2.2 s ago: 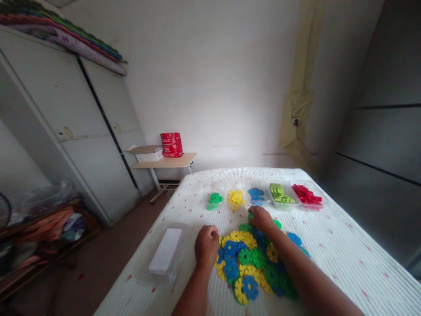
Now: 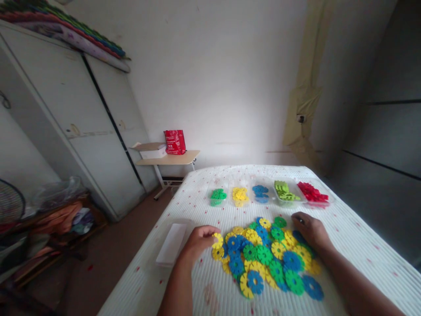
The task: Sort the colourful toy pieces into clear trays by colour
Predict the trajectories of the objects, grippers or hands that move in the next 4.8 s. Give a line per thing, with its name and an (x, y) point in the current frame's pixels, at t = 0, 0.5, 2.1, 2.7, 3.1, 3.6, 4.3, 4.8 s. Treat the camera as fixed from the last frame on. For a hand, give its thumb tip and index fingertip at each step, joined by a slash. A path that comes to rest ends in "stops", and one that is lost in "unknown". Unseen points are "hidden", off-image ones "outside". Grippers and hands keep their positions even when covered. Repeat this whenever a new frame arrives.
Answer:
yellow snowflake disc: (217, 239) (217, 250) (242, 192) hidden hidden hidden hidden hidden
left hand: (216, 241)/(220, 235) (212, 256)/(219, 249) (238, 192)/(235, 189) (220, 226)/(222, 223) (219, 227)/(222, 225) (220, 227)/(222, 225) (221, 227)/(223, 225) (226, 226)/(228, 224)
right hand: (294, 219)/(291, 221) (294, 219)/(291, 221) (294, 220)/(290, 220) (280, 220)/(281, 217) (284, 225)/(282, 218) (283, 229)/(277, 220) (281, 230)/(274, 223) (285, 222)/(285, 223)

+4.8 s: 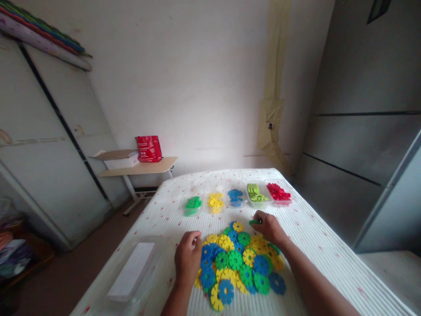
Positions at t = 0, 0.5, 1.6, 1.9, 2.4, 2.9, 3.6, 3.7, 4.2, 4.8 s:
green snowflake disc: (255, 222) (232, 237) (200, 218) (190, 194) hidden hidden hidden hidden hidden hidden
left hand: (198, 237)/(201, 235) (219, 243)/(222, 239) (198, 222)/(199, 223) (189, 198)/(190, 197) (196, 227)/(199, 224) (195, 232)/(197, 230) stops
right hand: (255, 224)/(256, 225) (236, 242)/(237, 239) (248, 222)/(248, 225) (250, 222)/(249, 226) (266, 197)/(261, 193) (257, 191)/(252, 182) (265, 186)/(259, 182) (265, 186)/(260, 183) (271, 182)/(263, 181) (279, 230)/(273, 231)

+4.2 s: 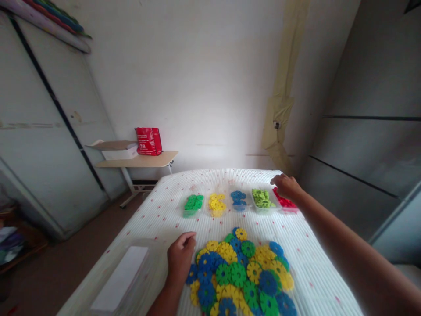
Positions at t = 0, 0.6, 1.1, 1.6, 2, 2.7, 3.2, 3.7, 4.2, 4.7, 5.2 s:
blue snowflake disc: (276, 248) (276, 248) (275, 248) (275, 247) (290, 242) (281, 260) (281, 254) (288, 241) (272, 240) (235, 198) hidden
left hand: (193, 238)/(195, 235) (194, 239)/(195, 236) (204, 274)/(205, 255) (203, 272)/(200, 250) (203, 271)/(199, 250) (203, 270)/(200, 251) (204, 270)/(200, 252) (204, 271)/(200, 253) (201, 263)/(199, 254) (198, 265)/(199, 255) (198, 267)/(199, 255)
right hand: (280, 187)/(270, 185) (288, 242)/(281, 243) (286, 252)/(277, 246) (280, 257)/(270, 242) (291, 251)/(282, 238) (283, 275)/(273, 259) (286, 266)/(275, 249) (294, 249)/(285, 236) (273, 247)/(266, 232) (240, 192)/(237, 187) (279, 228)/(277, 228)

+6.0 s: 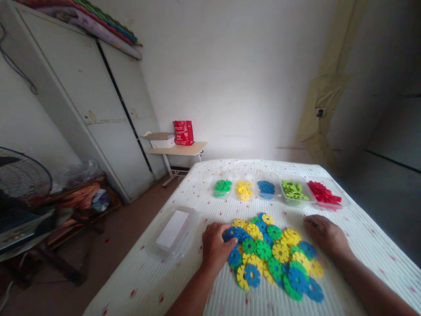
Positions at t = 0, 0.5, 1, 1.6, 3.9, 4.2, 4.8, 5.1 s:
blue snowflake disc: (228, 234) (230, 232) (228, 231) hidden (218, 239) hidden hidden hidden
left hand: (232, 240)/(230, 229) (231, 238)/(229, 226) (229, 237)/(229, 224) (253, 254)/(250, 237) unknown
right hand: (306, 223)/(304, 223) (306, 223)/(303, 223) (306, 223)/(303, 223) (306, 222)/(303, 223) (307, 222)/(302, 224) (307, 221)/(302, 223) (274, 237)/(268, 225) (274, 236)/(267, 227)

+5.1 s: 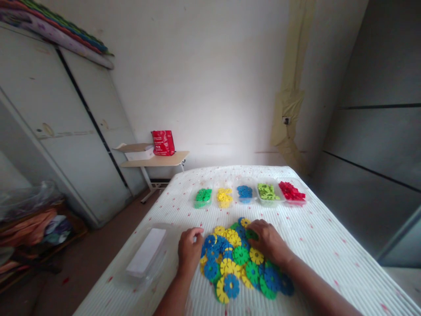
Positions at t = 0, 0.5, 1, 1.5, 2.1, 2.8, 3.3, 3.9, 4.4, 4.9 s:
yellow snowflake disc: hidden hidden (236, 240) (233, 237) (224, 196) hidden hidden hidden hidden hidden
blue snowflake disc: hidden hidden hidden hidden hidden (242, 230) (244, 225) (243, 241) (244, 191) hidden
right hand: (252, 240)/(246, 232) (252, 240)/(245, 231) (237, 252)/(227, 236) (234, 245)/(228, 236) (230, 198)/(226, 190) (243, 236)/(237, 229) (245, 234)/(239, 226) (246, 249)/(239, 241) (241, 193)/(240, 186) (270, 218)/(266, 218)

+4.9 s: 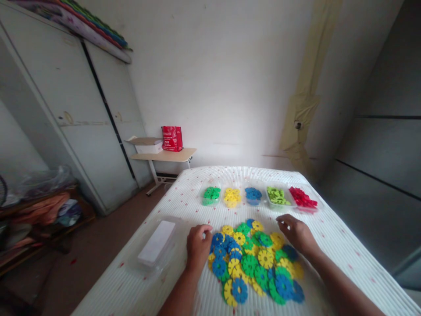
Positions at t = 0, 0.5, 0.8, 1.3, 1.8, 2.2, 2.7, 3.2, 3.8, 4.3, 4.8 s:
yellow snowflake disc: hidden hidden hidden hidden hidden hidden (218, 244) (218, 244) (218, 242) (215, 232) (229, 226)
left hand: (206, 232)/(211, 230) (213, 236)/(214, 230) (218, 240)/(216, 232) (219, 243)/(220, 231) (219, 242)/(221, 234) (218, 238)/(222, 232) (216, 234)/(217, 229) (216, 251)/(217, 236) (220, 250)/(217, 240) (218, 237)/(215, 230) (228, 230)/(227, 227)
right hand: (281, 222)/(275, 222) (288, 225)/(284, 225) stops

